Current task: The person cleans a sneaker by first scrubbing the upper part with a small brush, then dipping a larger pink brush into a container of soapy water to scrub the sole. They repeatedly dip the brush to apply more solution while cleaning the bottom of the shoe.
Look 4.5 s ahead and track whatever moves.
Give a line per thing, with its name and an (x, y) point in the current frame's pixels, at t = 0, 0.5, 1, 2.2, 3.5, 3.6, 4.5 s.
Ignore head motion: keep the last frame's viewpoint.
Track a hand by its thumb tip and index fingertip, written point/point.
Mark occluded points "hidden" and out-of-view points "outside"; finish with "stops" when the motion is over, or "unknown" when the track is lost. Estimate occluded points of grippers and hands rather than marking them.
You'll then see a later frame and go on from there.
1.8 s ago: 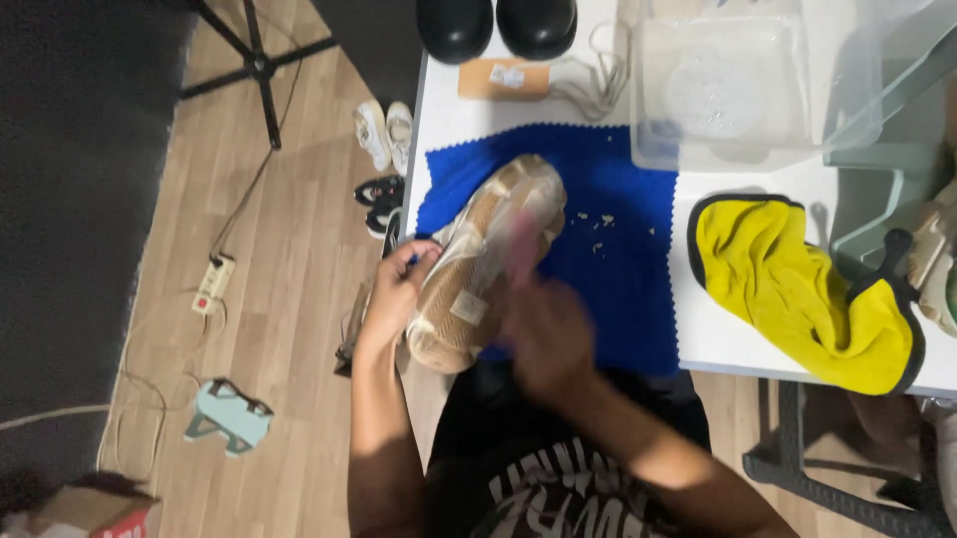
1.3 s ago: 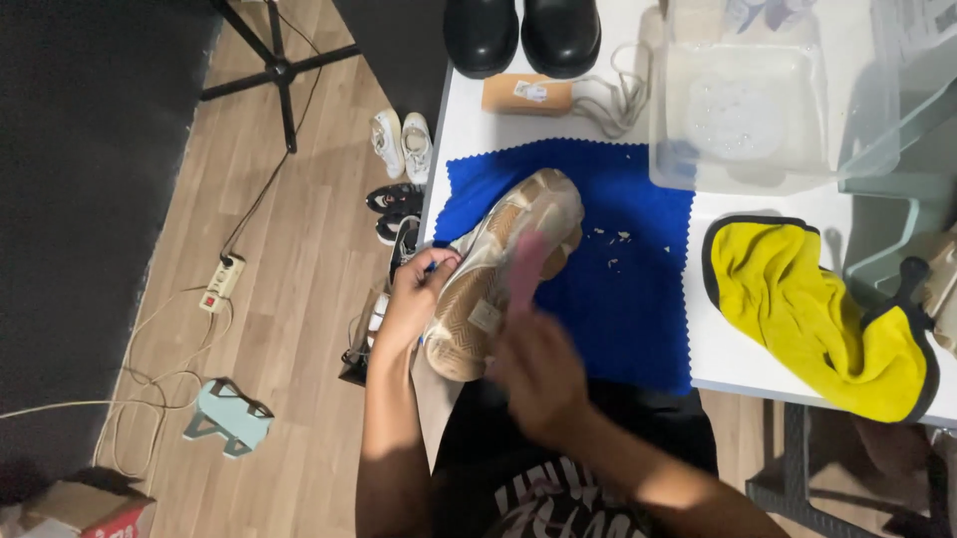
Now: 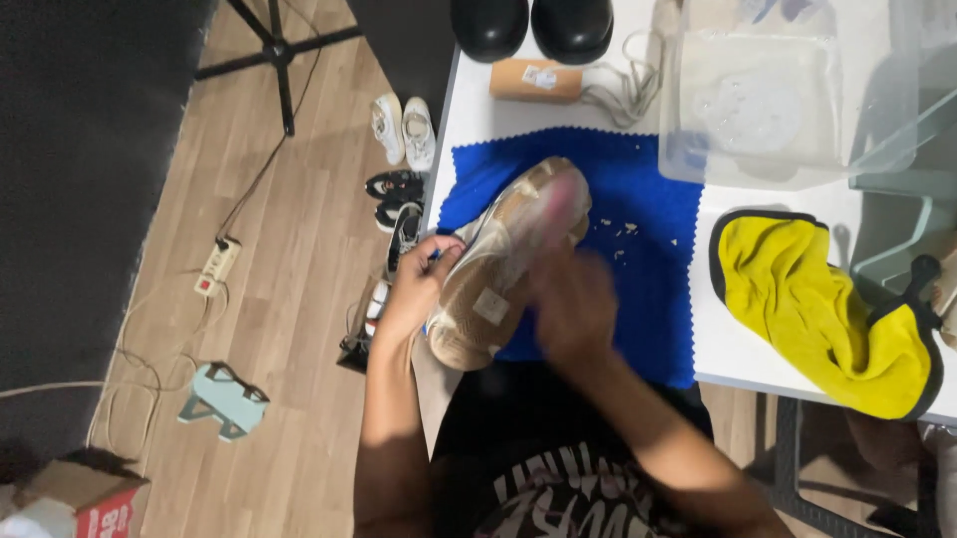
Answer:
pink scrub brush: (556, 221) (520, 251) (529, 253) (522, 289) (531, 282) (530, 274) (531, 297)
right hand: (532, 283)/(535, 264) (482, 325)/(487, 313) (491, 335)/(492, 320) (497, 380)/(499, 365) (517, 389)/(517, 357) (515, 366)/(515, 332) (529, 384)/(528, 356)

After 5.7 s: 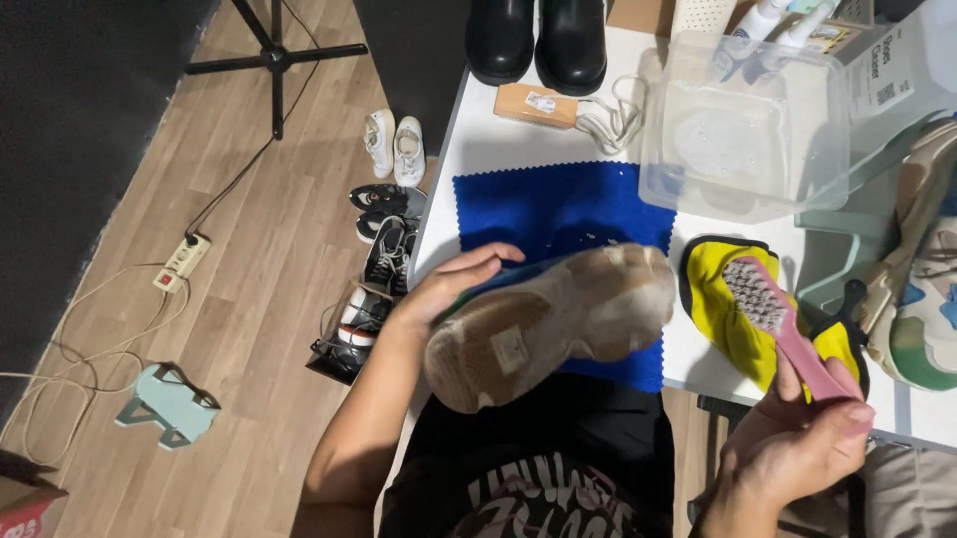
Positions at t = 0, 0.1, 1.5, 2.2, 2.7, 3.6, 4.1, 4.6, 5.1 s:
white, green and blue sneaker with tan sole: (547, 323) (546, 332) (279, 285) (386, 342) (549, 294) (565, 266) (579, 263) (568, 249) (541, 234)
pink scrub brush: (783, 332) (774, 331) (574, 172) (467, 93) (740, 266) (762, 287) (729, 297) (746, 301) (819, 323)
left hand: (501, 267)/(522, 261) (503, 267)/(529, 262) (284, 300)/(361, 272) (266, 338)/(302, 285) (491, 222)/(520, 206) (522, 298)/(506, 213) (553, 305)/(539, 243) (580, 282)/(552, 241) (500, 230)/(525, 208)
right hand: (865, 413)/(835, 368) (855, 408)/(825, 369) (643, 180)/(614, 173) (521, 90)/(498, 84) (821, 280)/(788, 261) (817, 315)/(801, 300) (766, 334)/(755, 303) (783, 343)/(775, 313) (873, 376)/(853, 353)

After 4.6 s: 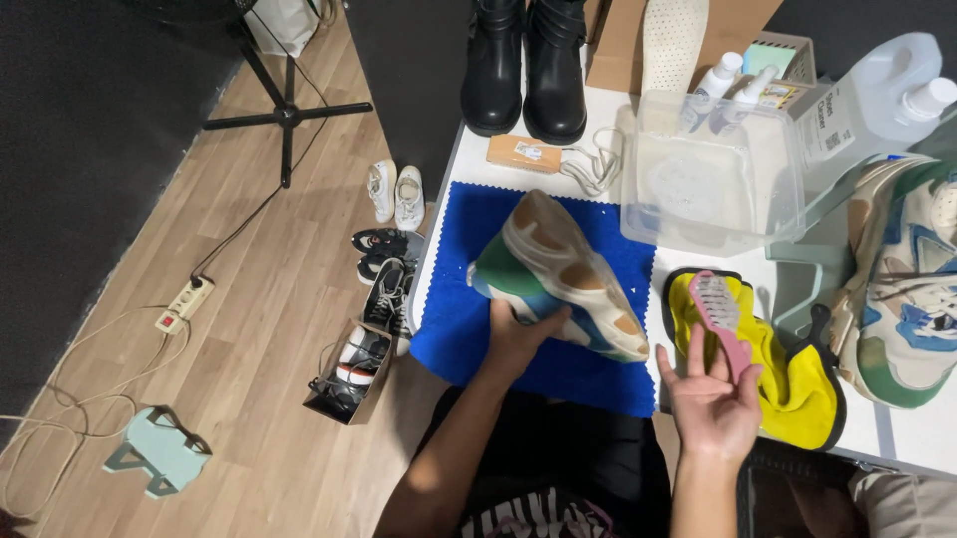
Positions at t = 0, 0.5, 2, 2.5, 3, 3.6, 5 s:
white, green and blue sneaker with tan sole: (556, 279) (532, 267) (500, 283) (495, 279) (486, 281) stops
pink scrub brush: (724, 327) (788, 343) (623, 295) (582, 304) (564, 329) (573, 329) (572, 339)
left hand: (568, 309)/(541, 273) (494, 264)/(517, 245) (502, 302)/(499, 279) (478, 288)/(491, 266) (475, 295)/(495, 270) (475, 303)/(490, 276) (480, 301)/(504, 275)
right hand: (760, 366)/(751, 338) (839, 390)/(821, 371) (645, 351)/(632, 327) (593, 363)/(580, 343) (551, 407)/(552, 386) (585, 397)/(586, 370) (571, 408)/(560, 394)

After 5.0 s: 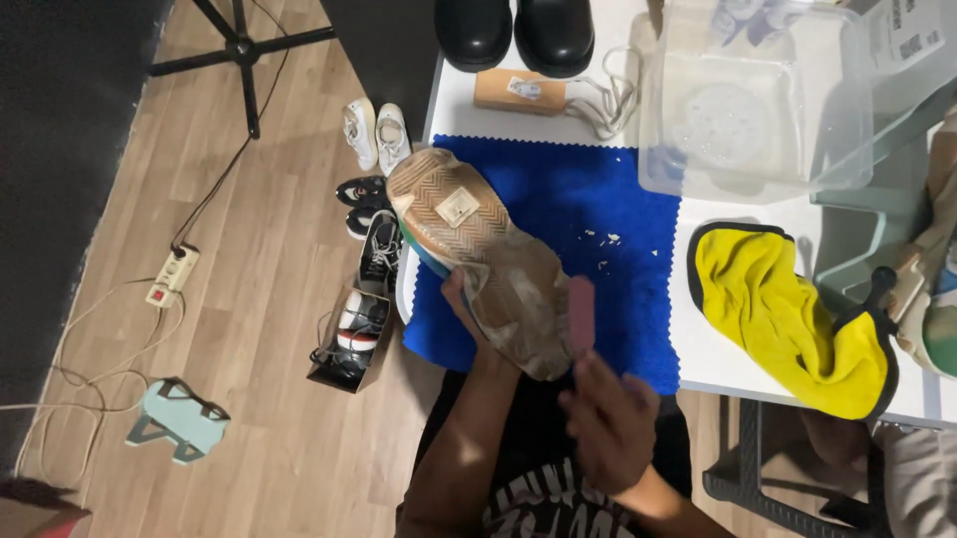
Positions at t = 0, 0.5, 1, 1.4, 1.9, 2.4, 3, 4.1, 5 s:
white, green and blue sneaker with tan sole: (481, 262) (488, 253) (498, 260) (500, 259) (559, 275) (560, 271) (563, 274) (561, 276) (573, 282)
pink scrub brush: (582, 324) (559, 339) (567, 297) (579, 275) (628, 324) (615, 325) (607, 343) (572, 261) (592, 299)
left hand: (473, 284)/(499, 248) (477, 287)/(507, 250) (480, 293)/(515, 257) (477, 278)/(507, 248) (487, 275)/(516, 244) (495, 273)/(524, 245) (509, 267)/(540, 243) (525, 272)/(560, 253) (545, 269)/(582, 254)
right hand: (584, 405)/(571, 388) (580, 407)/(565, 380) (554, 383)/(554, 368) (601, 379)/(579, 351) (652, 379)/(652, 376) (641, 375)/(632, 346) (624, 380)/(616, 370) (590, 310)/(594, 310) (613, 338)/(609, 329)

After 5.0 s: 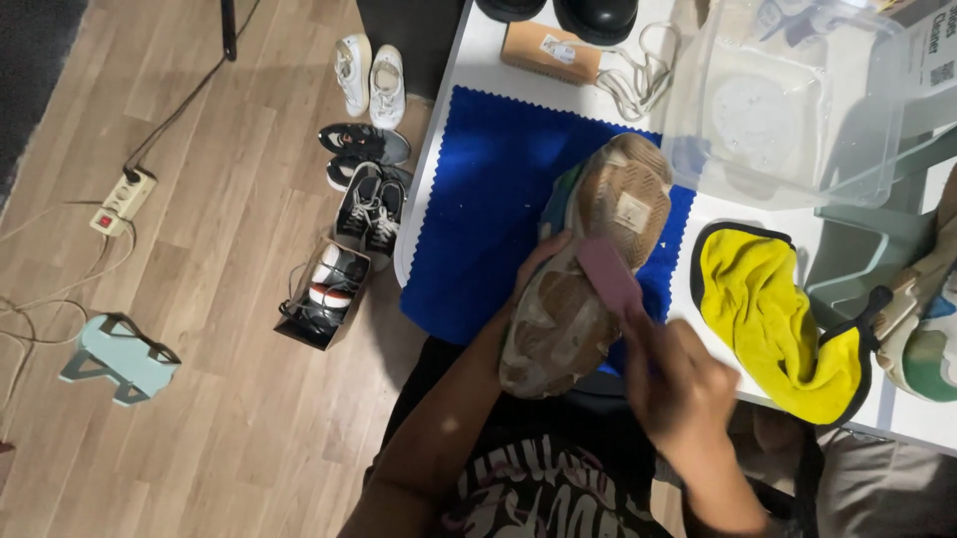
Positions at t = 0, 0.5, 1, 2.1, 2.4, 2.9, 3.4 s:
white, green and blue sneaker with tan sole: (580, 266) (579, 265) (587, 274) (565, 260) stops
pink scrub brush: (618, 287) (600, 298) (607, 320) (608, 299) (610, 308) (619, 285) (738, 226)
left hand: (555, 249)/(592, 238) (562, 244)/(600, 235) (574, 250)/(602, 261) (592, 210)/(567, 213) (592, 212)/(564, 213) (592, 219)/(562, 215) (562, 234)/(571, 215)
right hand: (634, 329)/(631, 320) (628, 331)/(632, 334) (637, 343)/(643, 335) (626, 321)/(627, 330) (621, 336)/(626, 339) (622, 320)/(621, 324) (750, 269)/(749, 277)

